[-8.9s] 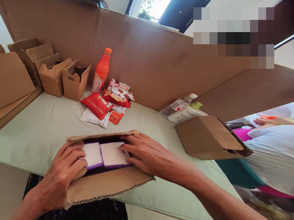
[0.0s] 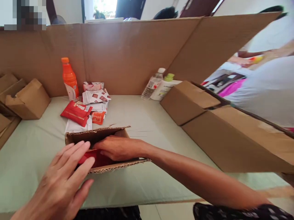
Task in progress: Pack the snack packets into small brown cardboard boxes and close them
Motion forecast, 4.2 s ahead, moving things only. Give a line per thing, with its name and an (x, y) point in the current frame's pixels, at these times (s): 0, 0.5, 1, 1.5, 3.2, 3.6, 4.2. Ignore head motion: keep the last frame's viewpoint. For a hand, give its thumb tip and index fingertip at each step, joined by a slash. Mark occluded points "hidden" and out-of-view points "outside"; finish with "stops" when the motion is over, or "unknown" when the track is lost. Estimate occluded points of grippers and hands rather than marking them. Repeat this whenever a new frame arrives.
small brown cardboard box: (103, 150) (102, 151) (103, 152) (105, 154) hidden (105, 156) (106, 157)
red and yellow snack packet: (96, 158) (106, 154) (107, 154) (107, 154) hidden (107, 151) (107, 157)
white snack packet with brown squares: (96, 97) (96, 97) (92, 95) hidden (98, 139) stops
white snack packet with brown squares: hidden hidden hidden hidden (89, 92) (125, 75) (101, 143)
left hand: (83, 172)/(95, 160) (89, 165)/(94, 162) unknown
right hand: (102, 152)/(96, 155) (116, 106)/(109, 109) (99, 100)/(97, 99) unknown

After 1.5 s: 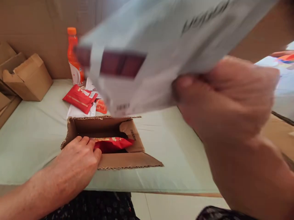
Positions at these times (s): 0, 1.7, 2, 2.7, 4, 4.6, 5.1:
small brown cardboard box: (108, 144) hidden (108, 146) (109, 147) (108, 136) (108, 136) (89, 131)
white snack packet with brown squares: hidden (95, 76) (148, 50) (106, 133) (103, 134) hidden hidden

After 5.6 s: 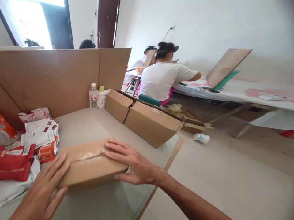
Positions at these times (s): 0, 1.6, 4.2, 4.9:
small brown cardboard box: (90, 162) (92, 139) stops
left hand: (69, 169)/(77, 153) outside unknown
right hand: (114, 175)/(103, 154) (82, 195)/(76, 182) unknown

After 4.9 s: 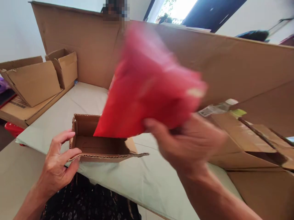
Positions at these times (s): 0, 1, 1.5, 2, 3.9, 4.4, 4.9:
small brown cardboard box: (103, 141) (113, 147) (118, 150) (117, 144) (125, 151) (123, 152) (119, 150)
plain red snack packet: hidden (106, 131) (116, 128) (133, 129) (117, 148) stops
white snack packet: hidden hidden hidden hidden (116, 111) (134, 137) (119, 135)
left hand: (74, 153)/(82, 152) (82, 149)/(91, 149) (86, 148)/(92, 148) (88, 147)/(93, 146) (96, 161)/(125, 156) (100, 162)/(124, 151) (99, 164)/(116, 155)

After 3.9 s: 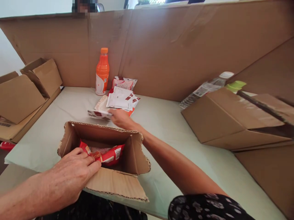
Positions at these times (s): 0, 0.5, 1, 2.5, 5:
small brown cardboard box: (106, 158) (105, 159) (103, 156) (110, 154) (175, 149)
plain red snack packet: (103, 154) (102, 155) (103, 154) (110, 156) hidden
white snack packet: (100, 114) (98, 148) (99, 141) (101, 144) hidden
white snack packet with brown squares: (122, 98) (122, 98) (122, 98) (147, 73) hidden
left hand: (75, 176)/(105, 164) (82, 175)/(106, 158) (82, 177)/(101, 162) (85, 180)/(96, 159) (148, 140)/(163, 132)
right hand: (114, 116)/(107, 116) (131, 141)/(121, 146) (127, 143)/(123, 145) (148, 101)/(142, 103) (200, 183)/(206, 159)

